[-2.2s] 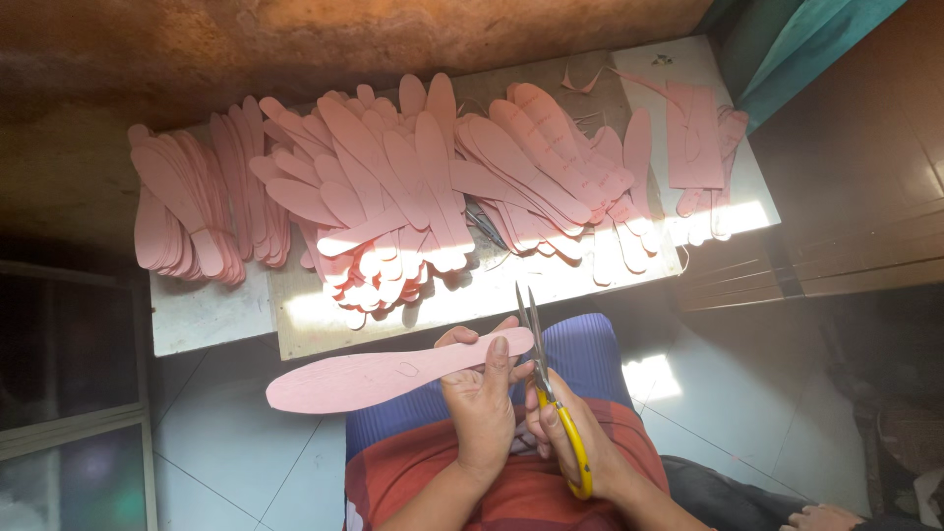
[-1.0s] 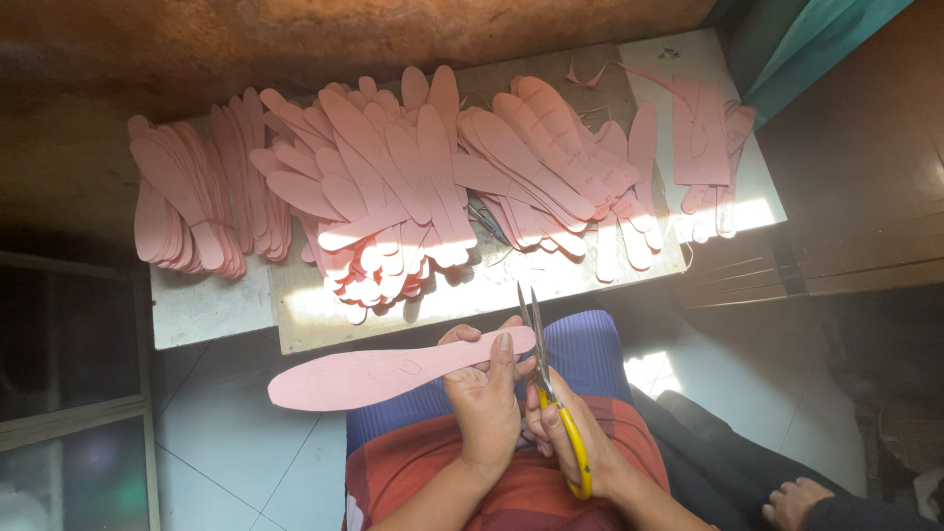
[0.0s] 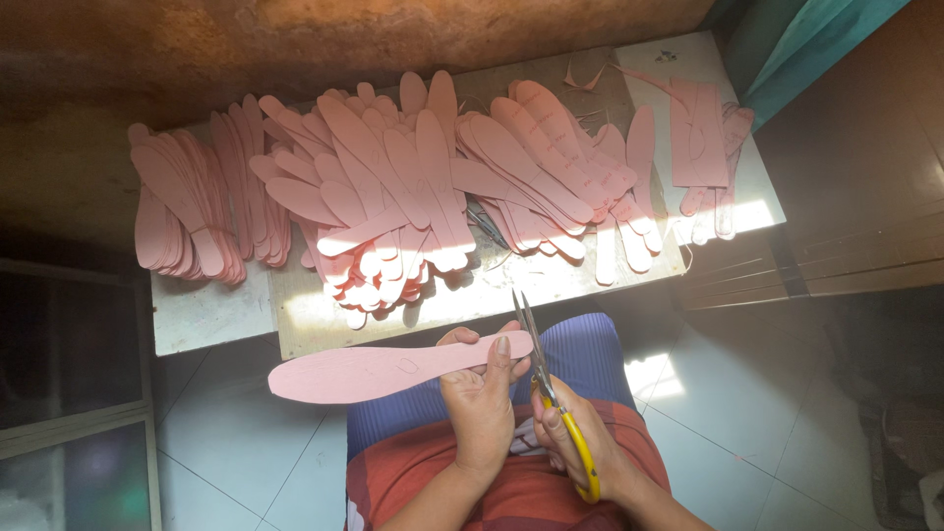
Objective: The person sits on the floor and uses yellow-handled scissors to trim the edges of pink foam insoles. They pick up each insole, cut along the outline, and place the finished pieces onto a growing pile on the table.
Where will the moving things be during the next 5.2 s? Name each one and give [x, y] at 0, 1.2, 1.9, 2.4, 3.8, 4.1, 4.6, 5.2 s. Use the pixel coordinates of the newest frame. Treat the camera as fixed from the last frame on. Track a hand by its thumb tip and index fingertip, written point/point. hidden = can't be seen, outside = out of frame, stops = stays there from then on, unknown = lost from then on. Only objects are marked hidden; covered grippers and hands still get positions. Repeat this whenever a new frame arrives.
yellow-handled scissors: [546, 392] [560, 386] [567, 384] [566, 386] [680, 262] [617, 316] [553, 377] [536, 377]
pink foam insole: [398, 369] [409, 350] [420, 320] [424, 299] [527, 421] [520, 454] [470, 427] [462, 422]
left hand: [499, 344]/[479, 333] [522, 348]/[497, 333] [523, 346]/[503, 326] [522, 345]/[503, 320] [562, 348]/[558, 307] [557, 358]/[559, 338] [504, 333]/[507, 314] [490, 340]/[491, 318]
right hand: [550, 407]/[536, 418] [564, 405]/[545, 409] [571, 405]/[556, 414] [564, 405]/[565, 416] [606, 301]/[635, 281] [579, 345]/[592, 328] [550, 402]/[531, 391] [533, 394]/[535, 406]

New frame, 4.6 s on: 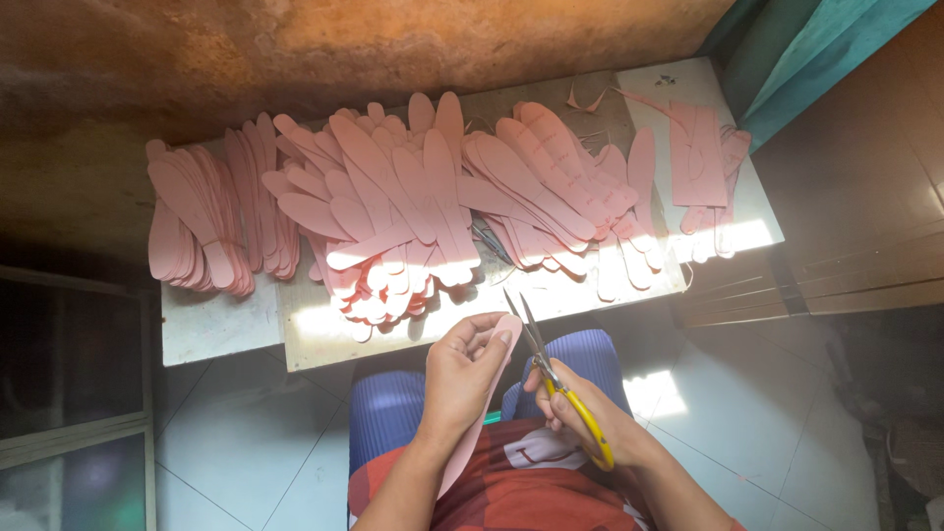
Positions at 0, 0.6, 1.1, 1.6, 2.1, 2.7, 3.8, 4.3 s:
yellow-handled scissors: [550, 376] [535, 375] [533, 364] [531, 345] [535, 357] [542, 351] [547, 362] [551, 363]
pink foam insole: [474, 420] [468, 412] [470, 407] [482, 403] stops
left hand: [506, 334]/[510, 318] [494, 340]/[495, 321] [494, 326]/[495, 310] [498, 309]/[499, 294] [499, 321]/[501, 303] [514, 330]/[516, 312] [512, 336]/[516, 323] [516, 337]/[522, 324]
right hand: [548, 398]/[530, 389] [532, 391]/[533, 403] [526, 379]/[531, 392] [528, 355]/[523, 372] [531, 362]/[531, 386] [541, 360]/[529, 374] [547, 377]/[542, 388] [551, 375]/[550, 391]

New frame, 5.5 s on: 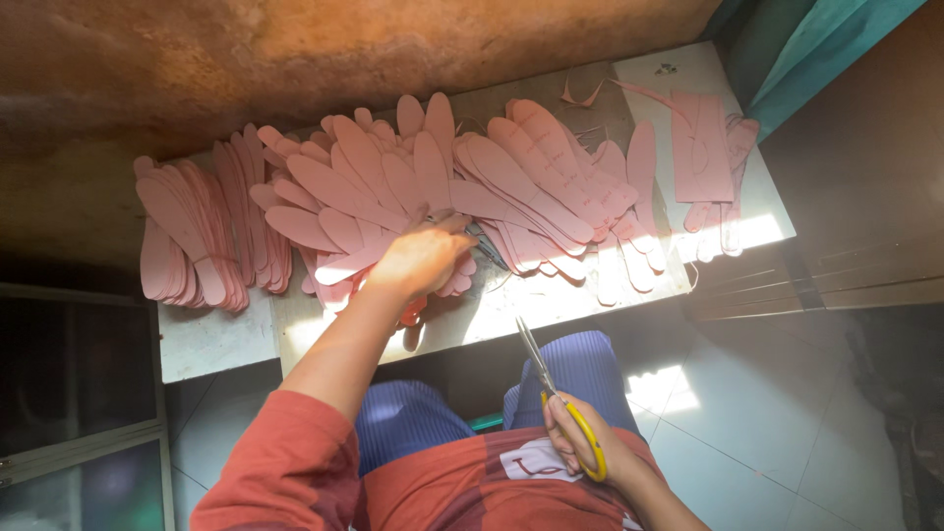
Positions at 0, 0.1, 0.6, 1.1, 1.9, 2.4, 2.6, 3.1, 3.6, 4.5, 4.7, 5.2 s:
yellow-handled scissors: [549, 391] [546, 387] [540, 386] [539, 396] [506, 457] [498, 465] [497, 463] [507, 450] [523, 446] [569, 356] [547, 361] [493, 437]
pink foam insole: hidden hidden hidden [455, 244] [423, 512] [428, 525] [431, 529] [426, 515] [422, 501] [397, 425] [365, 417] [351, 418]
left hand: [460, 254]/[477, 242] [455, 278]/[471, 262] [445, 287]/[457, 278] [470, 249]/[466, 239] [474, 424]/[475, 417] [471, 430]/[473, 423] [473, 432]/[478, 424] [478, 417]/[479, 410] [481, 409]/[484, 403] [490, 423]/[488, 371] [471, 382]/[479, 360] [458, 392]/[460, 369]
right hand: [556, 396]/[550, 426] [554, 395]/[548, 424] [545, 391]/[540, 420] [543, 404]/[543, 429] [501, 482]/[491, 472] [498, 479]/[493, 489] [500, 480]/[488, 486] [502, 464]/[508, 475] [510, 453]/[525, 466] [515, 378]/[539, 367] [523, 384]/[525, 378] [487, 464]/[480, 451]

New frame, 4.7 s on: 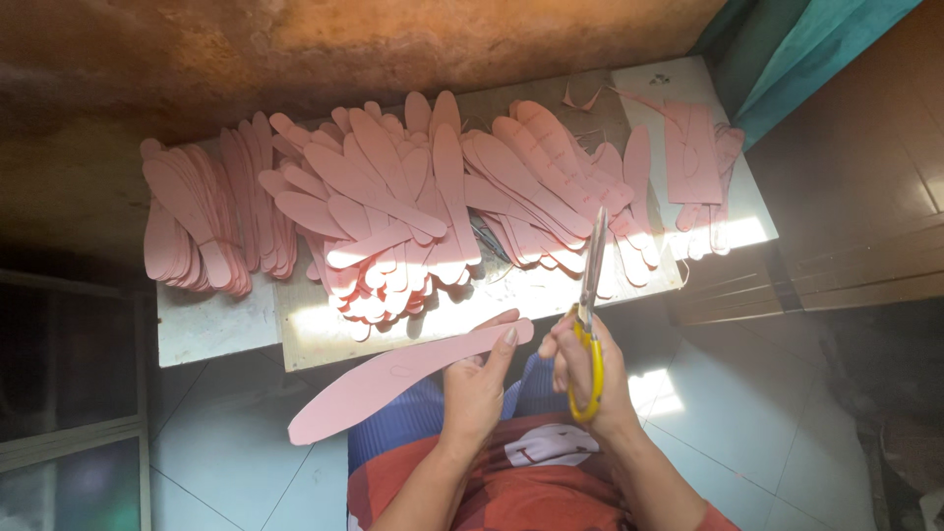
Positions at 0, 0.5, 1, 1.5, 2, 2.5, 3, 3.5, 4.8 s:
yellow-handled scissors: [584, 314] [534, 386] [528, 394] [534, 405] [533, 407] [527, 404] [527, 393] [529, 392] [537, 406]
pink foam insole: [406, 369] [392, 369] [392, 371] [396, 372] [397, 379] [395, 378] [397, 370] [392, 343] [413, 288]
left hand: [513, 332]/[517, 315] [499, 343]/[496, 325] [494, 352]/[492, 333] [498, 360]/[498, 342] [500, 361]/[498, 343] [497, 360]/[495, 343] [496, 352]/[496, 336] [490, 352]/[491, 333] [495, 361]/[484, 317]
right hand: [562, 335]/[561, 332] [533, 409]/[518, 404] [523, 415]/[527, 421] [530, 429]/[529, 430] [531, 430]/[527, 434] [525, 425]/[525, 431] [525, 417]/[527, 423] [530, 412]/[527, 425] [538, 426]/[543, 429]

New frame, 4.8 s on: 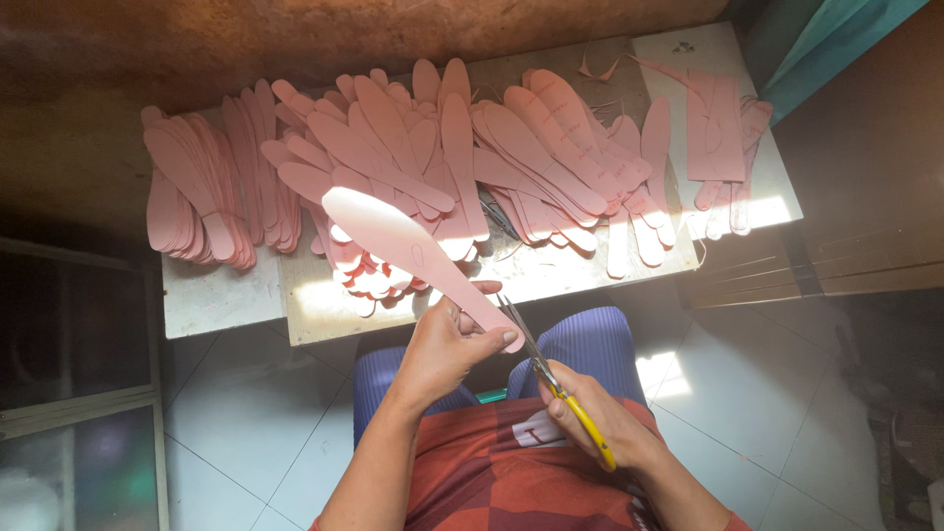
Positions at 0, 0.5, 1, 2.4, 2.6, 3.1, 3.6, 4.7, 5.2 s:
yellow-handled scissors: [550, 381] [544, 384] [556, 374] [579, 331] [582, 338] [591, 351] [578, 329] [565, 372] [529, 387]
pink foam insole: [422, 261] [420, 267] [426, 203] [412, 152] stops
pink foam insole: hidden hidden hidden hidden hidden hidden hidden [492, 426] [461, 444]
left hand: [507, 334]/[496, 289] [499, 341]/[491, 294] [497, 293]/[501, 276] [628, 163]/[645, 148] [621, 180]/[640, 162] [689, 114]/[698, 106] [633, 184]/[637, 161] [524, 332]/[521, 318] [490, 350]/[493, 337]
right hand: [552, 401]/[555, 404] [541, 402]/[549, 411] [557, 386]/[557, 410] [586, 330]/[581, 364] [586, 338]/[583, 370] [601, 347]/[591, 384] [589, 323]/[574, 360] [571, 394]/[540, 387] [523, 410]/[523, 410]

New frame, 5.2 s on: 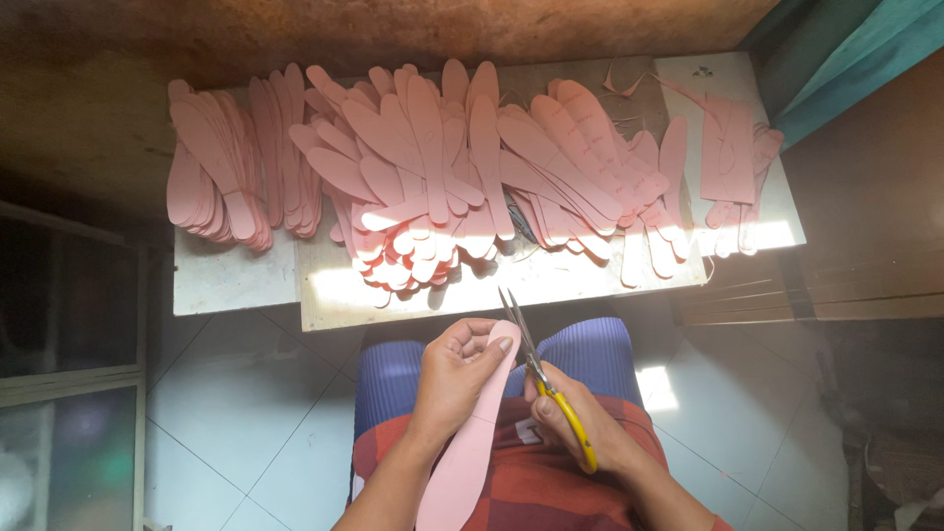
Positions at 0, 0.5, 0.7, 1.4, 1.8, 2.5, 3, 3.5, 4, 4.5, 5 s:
yellow-handled scissors: [540, 379] [549, 368] [543, 377] [553, 397] [551, 398] [558, 396] [556, 392] [557, 392] [589, 335] [593, 318] [588, 323]
pink foam insole: [472, 429] [497, 423] [519, 417] [540, 424] [537, 422] [545, 421] [542, 417] [544, 417] [578, 383] [585, 364] [573, 374]
left hand: [505, 341]/[507, 330] [500, 328]/[498, 319] [499, 318]/[492, 305] [515, 333]/[503, 320] [514, 333]/[504, 322] [518, 329]/[509, 320] [518, 327]/[507, 318] [519, 317]/[517, 313] [563, 284]/[556, 276] [573, 266]/[566, 260] [566, 275]/[559, 267]
right hand: [535, 400]/[531, 402] [549, 377]/[529, 389] [536, 390]/[532, 401] [538, 408]/[530, 394] [534, 412]/[527, 396] [536, 422]/[524, 372] [538, 413]/[526, 374] [539, 410]/[526, 372] [569, 357]/[555, 293] [573, 336]/[557, 298] [584, 338]/[557, 307]

